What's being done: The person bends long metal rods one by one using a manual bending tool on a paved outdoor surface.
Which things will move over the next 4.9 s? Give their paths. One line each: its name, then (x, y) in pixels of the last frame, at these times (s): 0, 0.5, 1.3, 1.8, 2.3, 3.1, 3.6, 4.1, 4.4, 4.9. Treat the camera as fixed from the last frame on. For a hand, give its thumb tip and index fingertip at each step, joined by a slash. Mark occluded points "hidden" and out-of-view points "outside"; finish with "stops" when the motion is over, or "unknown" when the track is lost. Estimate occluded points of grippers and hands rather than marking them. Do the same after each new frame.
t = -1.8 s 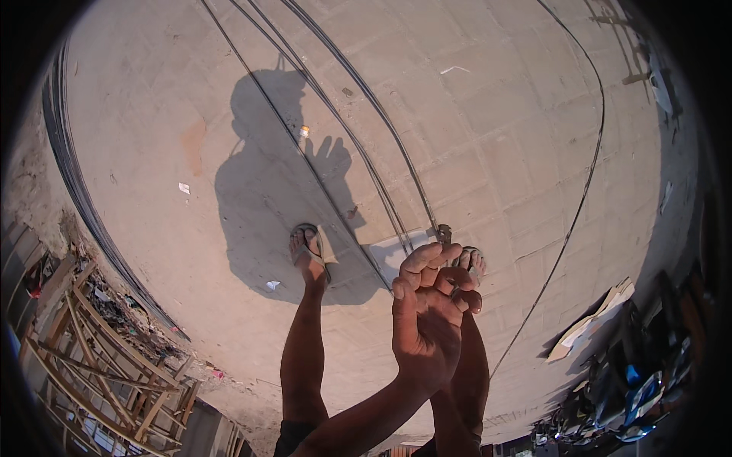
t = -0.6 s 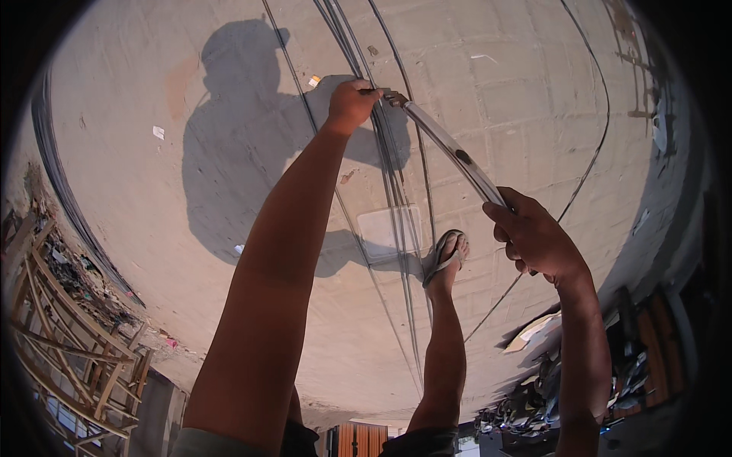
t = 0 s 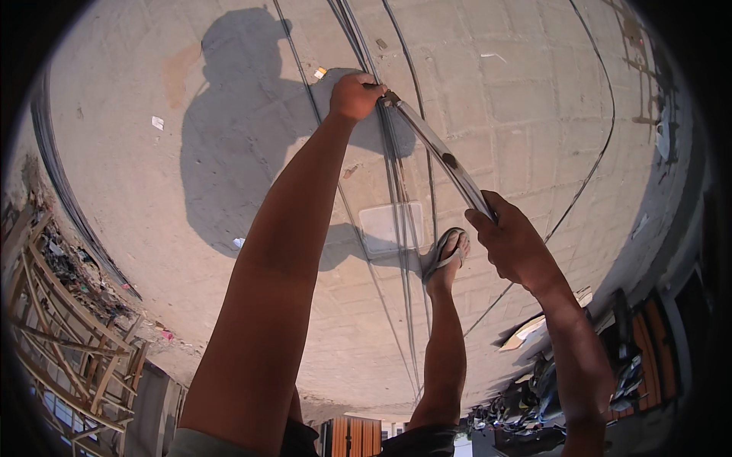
long steel rebar bending tool: (444, 154) (430, 167) (432, 163) (481, 215) (448, 248) (424, 159) (400, 173) (383, 178) (383, 180) (379, 176)
short metal bending key: (373, 86) (376, 91) (368, 102) (382, 166) (392, 173) (360, 182) (358, 181) hidden hidden hidden
long thin rebar rod: (388, 131) (392, 135) (388, 139) (386, 150) (386, 154) (370, 151) (368, 150) (357, 151) stops
left hand: (385, 88)/(375, 85) (389, 90)/(379, 87) (378, 98)/(369, 93) (391, 168)/(379, 168) (401, 173)/(389, 177) (379, 188)/(376, 192) (375, 184)/(374, 187) (368, 178)/(377, 183) (369, 167)/(392, 174) (397, 191)/(409, 204)
right hand: (475, 213)/(475, 217) (445, 231)/(456, 215) (451, 222)/(459, 208) (464, 297)/(473, 281) (447, 324)/(457, 308) (483, 219)/(480, 218) (434, 244)/(440, 226) (403, 246)/(419, 221) (401, 249)/(415, 223) (399, 253)/(411, 225)

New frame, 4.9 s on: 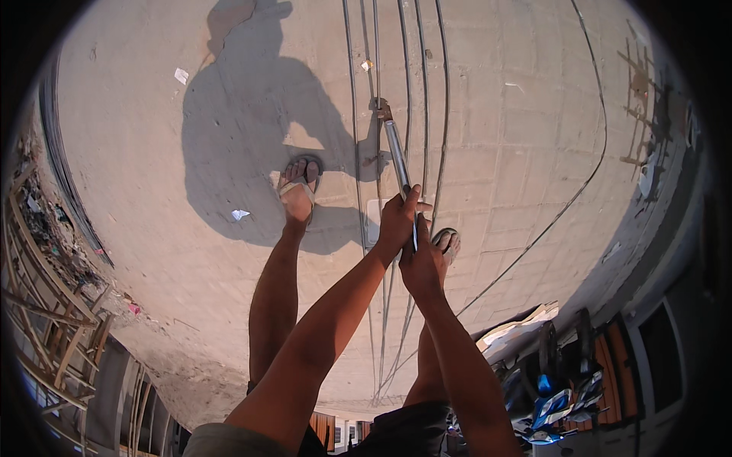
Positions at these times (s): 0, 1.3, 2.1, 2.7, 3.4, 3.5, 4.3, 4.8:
long steel rebar bending tool: (400, 169) (458, 227) (458, 207) (447, 182) (424, 171) (428, 173) (405, 172) (402, 169)
long thin rebar rod: (379, 143) (405, 147) (400, 146) (382, 147) (385, 144) (392, 145) (392, 156) (392, 156)
left hand: (416, 185)/(420, 199) (410, 174)/(397, 173) (401, 175)/(391, 180) (386, 180)/(379, 188) (389, 180)/(382, 187) (397, 179)/(390, 185) (374, 182)/(373, 184) (373, 187)/(372, 185)
right hand: (409, 241)/(422, 217) (451, 289)/(466, 269) (459, 280)/(459, 257) (472, 227)/(461, 237) (436, 232)/(439, 243) (434, 237)/(438, 247) (404, 234)/(414, 234) (395, 233)/(406, 226)

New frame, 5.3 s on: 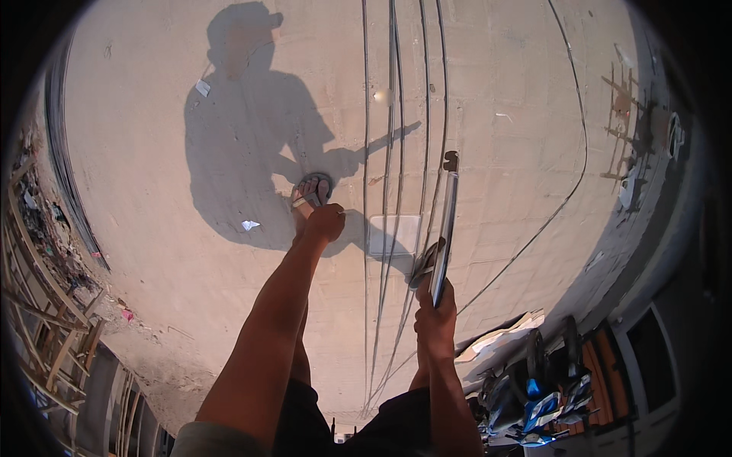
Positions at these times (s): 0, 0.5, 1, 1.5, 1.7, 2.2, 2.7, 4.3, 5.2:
long steel rebar bending tool: (447, 223) (455, 256) (517, 240) (526, 262) (512, 255) (455, 205) (363, 291) (474, 284) (466, 268)
long thin rebar rod: (584, 169) (584, 169) (584, 169) (588, 162) (605, 177) (643, 239) (438, 200) (443, 182) (434, 180)
left hand: (343, 215)/(341, 211) (362, 166)/(359, 162) (578, 150)/(586, 137) (581, 142)/(586, 134) (604, 170)/(604, 153) (654, 253)/(662, 243) (453, 202)/(444, 193) (447, 161)/(436, 159) (439, 152)/(426, 151)
right hand: (425, 291)/(435, 280) (443, 303)/(440, 299) (517, 277)/(511, 268) (533, 266)/(519, 263) (510, 275)/(510, 266) (429, 264)/(438, 254) (350, 345)/(363, 331) (483, 338)/(483, 343) (472, 324)/(475, 326)

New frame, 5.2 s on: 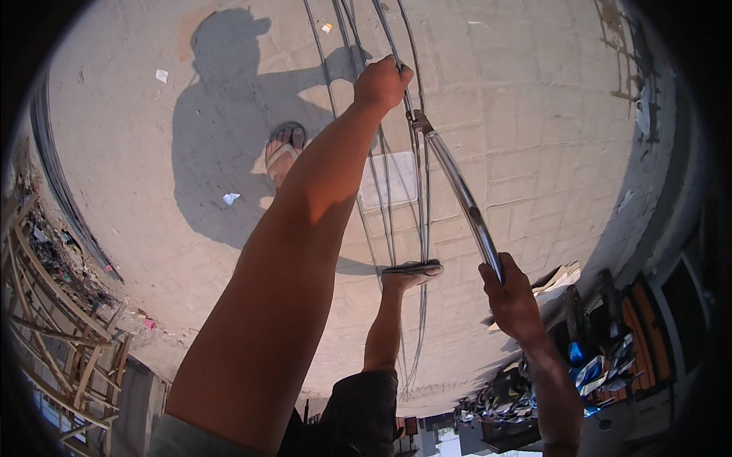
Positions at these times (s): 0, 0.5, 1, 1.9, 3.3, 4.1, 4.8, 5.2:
long steel rebar bending tool: (462, 192) (446, 167) (455, 157) (441, 127) (461, 89) (437, 109) (435, 100) (451, 143)
long thin rebar rod: (407, 103) (405, 93) (408, 83) (403, 87) (407, 69) (398, 73) (398, 76) (403, 82)
left hand: (404, 69)/(391, 74) (414, 68)/(392, 70) (412, 68)/(401, 75) (403, 67)/(394, 66) (403, 44)/(395, 44) (398, 46)/(390, 43) (393, 46)/(384, 44) (398, 45)/(393, 48)
right hand: (484, 266)/(490, 270) (460, 227)/(473, 225) (475, 223)/(487, 224) (462, 187)/(474, 191) (495, 138)/(502, 148) (456, 164)/(467, 154) (449, 151)/(451, 149) (473, 197)/(475, 185)

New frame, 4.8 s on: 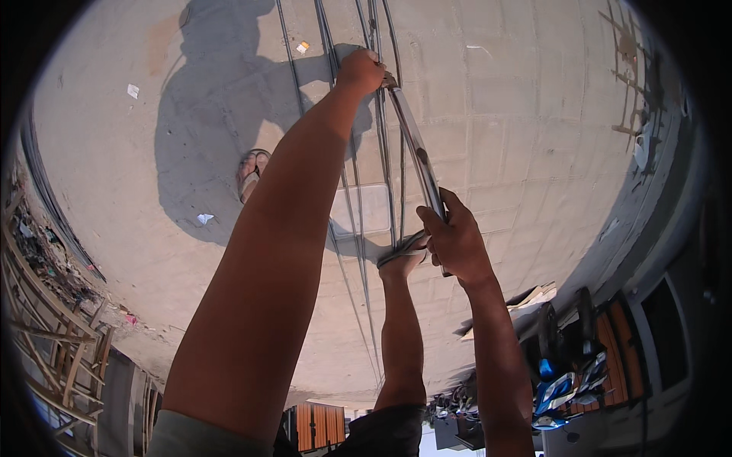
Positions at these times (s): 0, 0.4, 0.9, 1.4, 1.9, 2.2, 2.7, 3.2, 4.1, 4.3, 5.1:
long steel rebar bending tool: (417, 146) (429, 194) (420, 194) (407, 196) (414, 192) (434, 189) (469, 330) (438, 434) (530, 372) (550, 353) (523, 314)
short metal bending key: (377, 63) (377, 63) (372, 64) (347, 91) (328, 126) hidden hidden hidden hidden hidden hidden
left hand: (382, 65)/(373, 62) (388, 66)/(382, 67) (384, 68)/(380, 66) (358, 87)/(359, 86) (335, 120)/(335, 117) (260, 199)/(261, 195) (177, 347)/(181, 344) (132, 343)/(138, 334) (72, 274)/(84, 251) (128, 329)/(129, 301) unknown
right hand: (425, 210)/(429, 201) (445, 258)/(450, 239) (434, 261)/(444, 238) (409, 260)/(423, 239) (424, 255)/(432, 234) (420, 267)/(441, 242) (454, 372)/(470, 359) (426, 436)/(425, 445) (524, 378)/(524, 389) (541, 350)/(543, 359) (519, 322)/(514, 331)

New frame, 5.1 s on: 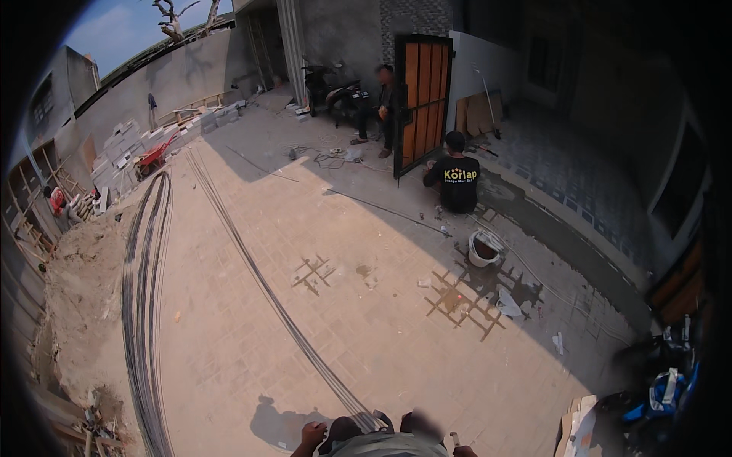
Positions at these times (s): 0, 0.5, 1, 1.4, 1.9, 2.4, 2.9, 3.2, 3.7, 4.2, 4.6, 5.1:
long steel rebar bending tool: (455, 440) (457, 419) (458, 396) (459, 377) (447, 356) hidden hidden hidden hidden (366, 307) (431, 259) (461, 300)
left hand: (332, 423)/(330, 428) (319, 351)/(331, 372) (282, 414)/(283, 431) (322, 395)/(324, 409) (332, 358)/(333, 374) (348, 312)/(349, 328) (355, 314)/(359, 324) (375, 363)/(385, 368) (453, 341)/(460, 339) (432, 371)/(442, 372) (346, 375)/(353, 384) (337, 276)/(338, 283)
right hand: (460, 443)/(459, 446) (433, 441)/(434, 445) (429, 400)/(433, 404) (457, 382)/(464, 385) (451, 365)/(453, 367) (460, 320)/(463, 321) (432, 271)/(434, 270) (387, 272)/(389, 269) (353, 292)/(354, 288) (385, 297)/(384, 296) (440, 270)/(442, 272) (458, 305)/(460, 305)

